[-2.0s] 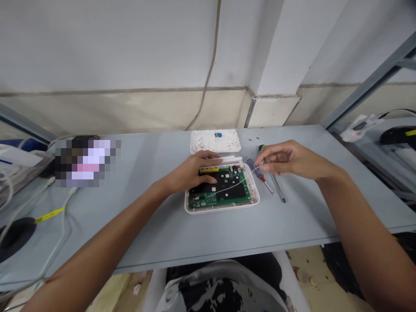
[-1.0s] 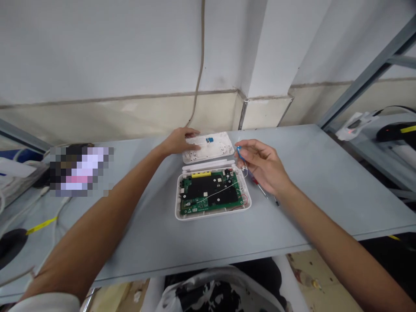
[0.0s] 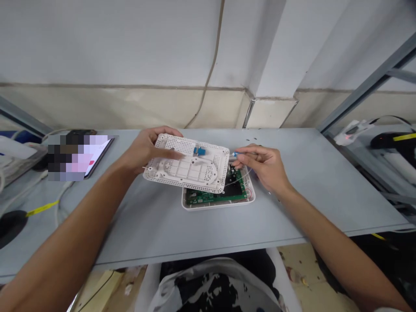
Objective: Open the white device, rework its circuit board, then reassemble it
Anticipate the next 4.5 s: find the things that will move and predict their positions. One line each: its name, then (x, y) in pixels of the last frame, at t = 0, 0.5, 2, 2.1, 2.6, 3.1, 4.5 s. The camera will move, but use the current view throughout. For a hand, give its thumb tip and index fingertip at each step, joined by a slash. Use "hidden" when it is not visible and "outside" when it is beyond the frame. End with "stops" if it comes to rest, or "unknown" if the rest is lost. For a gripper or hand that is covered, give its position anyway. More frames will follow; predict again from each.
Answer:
white perforated device cover: (188, 164) (199, 167) (202, 174) (205, 174) (205, 174) (204, 174) (191, 150)
thin white cable with blue connector: (235, 155) (235, 156) (222, 163) (224, 162) (223, 161) (223, 162) (214, 142)
left hand: (183, 157)/(180, 139) (195, 161)/(190, 144) (202, 167)/(199, 153) (204, 168)/(200, 153) (203, 168)/(201, 152) (203, 168)/(201, 153) (186, 149)/(177, 129)
right hand: (238, 156)/(237, 151) (242, 156)/(233, 158) (229, 160)/(225, 162) (230, 158)/(224, 161) (231, 158)/(226, 160) (233, 159)/(227, 166) (230, 160)/(232, 166)

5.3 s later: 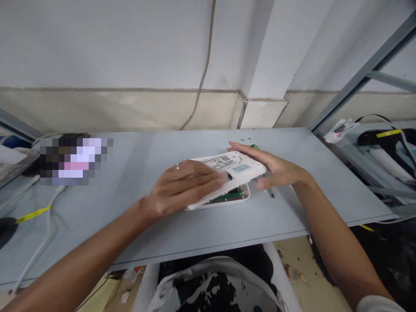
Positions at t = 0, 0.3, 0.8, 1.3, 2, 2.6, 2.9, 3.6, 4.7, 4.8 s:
white device body with green circuit board: (221, 196) (221, 196) (221, 196) (221, 196) (213, 194) (216, 190) (215, 184) (210, 154) (202, 150) (199, 149)
white perforated device cover: (222, 173) (220, 176) (214, 183) (214, 184) (214, 185) (216, 184) (214, 179) (210, 157) (201, 154) (198, 151)
left hand: (214, 189)/(221, 183) (197, 177)/(216, 165) (192, 214)/(210, 157) (191, 208)/(205, 163) (189, 202)/(205, 174) (193, 204)/(201, 179) (193, 198)/(201, 170) (188, 146)/(183, 144) (186, 165)/(186, 147) (184, 163)/(185, 148)
right hand: (253, 186)/(231, 143) (241, 199)/(224, 150) (233, 205)/(218, 164) (233, 210)/(219, 168) (236, 204)/(220, 171) (237, 203)/(220, 173) (234, 194)/(221, 163) (232, 162)/(232, 142) (231, 164)/(233, 135) (241, 153)/(238, 140)

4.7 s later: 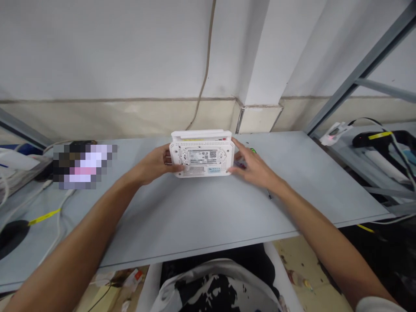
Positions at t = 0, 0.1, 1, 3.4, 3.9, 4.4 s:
white device body with green circuit board: (202, 154) (199, 153) (212, 175) stops
white perforated device cover: (202, 158) (199, 156) (212, 170) stops
green and black screwdriver: (254, 153) (254, 153) (254, 153) (258, 165) (263, 132) (262, 133)
left hand: (188, 169)/(188, 152) (186, 167)/(187, 153) (196, 173)/(196, 171) unknown
right hand: (231, 167)/(232, 140) (239, 156)/(237, 144) (248, 141)/(239, 141) (251, 163)/(249, 154) (267, 125)/(280, 117) (264, 126)/(277, 117)

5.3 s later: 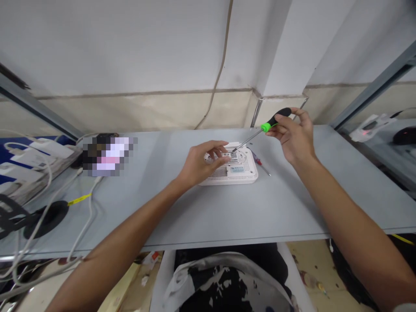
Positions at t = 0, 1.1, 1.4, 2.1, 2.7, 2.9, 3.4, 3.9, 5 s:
green and black screwdriver: (266, 127) (260, 130) (263, 128) (260, 131) (270, 125) (280, 124) (277, 127) (262, 131) (253, 135)
small black screw: (233, 151) (221, 147) (222, 144) (224, 147) (229, 146) (246, 149) (246, 154) stops
left hand: (231, 159)/(230, 148) (222, 147)/(218, 146) (221, 146)/(221, 147) (221, 150)/(224, 149) (232, 159)/(225, 133) (233, 171)/(234, 157) (232, 171)/(233, 157) (233, 171)/(233, 153) (234, 167)/(233, 153)
right hand: (275, 118)/(290, 112) (272, 123)/(290, 117) (276, 120)/(294, 116) (274, 122)/(292, 118) (285, 117)/(312, 105) (294, 114)/(327, 89) (285, 120)/(323, 87) (261, 124)/(284, 94) (261, 107)/(253, 98)

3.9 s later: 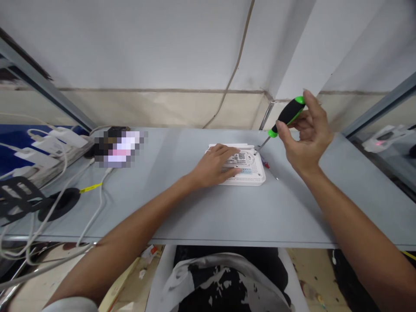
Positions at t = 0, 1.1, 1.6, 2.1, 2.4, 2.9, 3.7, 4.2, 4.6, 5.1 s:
green and black screwdriver: (274, 132) (265, 136) (263, 135) (264, 134) (260, 132) (260, 130) (264, 129) (255, 114) (260, 123) (267, 135)
small black screw: (255, 153) (256, 152) (255, 149) (252, 150) (247, 148) (251, 146) (254, 145) (248, 124) (252, 137) (257, 152)
left hand: (240, 170)/(241, 153) (241, 167)/(241, 152) (240, 166)/(241, 153) (238, 167)/(240, 155) (236, 165)/(239, 156) (234, 162)/(238, 154) (234, 162)/(238, 154) (225, 155)/(230, 156) (225, 157)/(231, 159) (225, 157)/(233, 157)
right hand: (274, 125)/(300, 96) (276, 108)/(268, 98) (300, 95)/(324, 68) (284, 104)/(298, 76) (272, 113)/(272, 84) (281, 101)/(277, 82) (270, 113)/(270, 89) (274, 105)/(265, 85) unknown

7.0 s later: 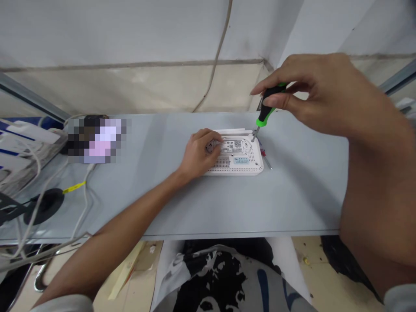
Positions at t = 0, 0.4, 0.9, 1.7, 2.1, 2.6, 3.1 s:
green and black screwdriver: (261, 121) (260, 121) (259, 119) (272, 92) (259, 93) (254, 94) (249, 97)
left hand: (217, 146)/(223, 144) (215, 146)/(221, 144) (214, 145)/(219, 145) (216, 146)/(220, 144) (223, 141)/(222, 140) (216, 137)/(222, 139) (216, 137)/(220, 139)
right hand: (265, 101)/(250, 97) (262, 101)/(248, 93) (260, 96)/(246, 94) (283, 65)/(274, 66) (284, 38)/(278, 47) (277, 42)/(273, 54) (267, 58)/(267, 61)

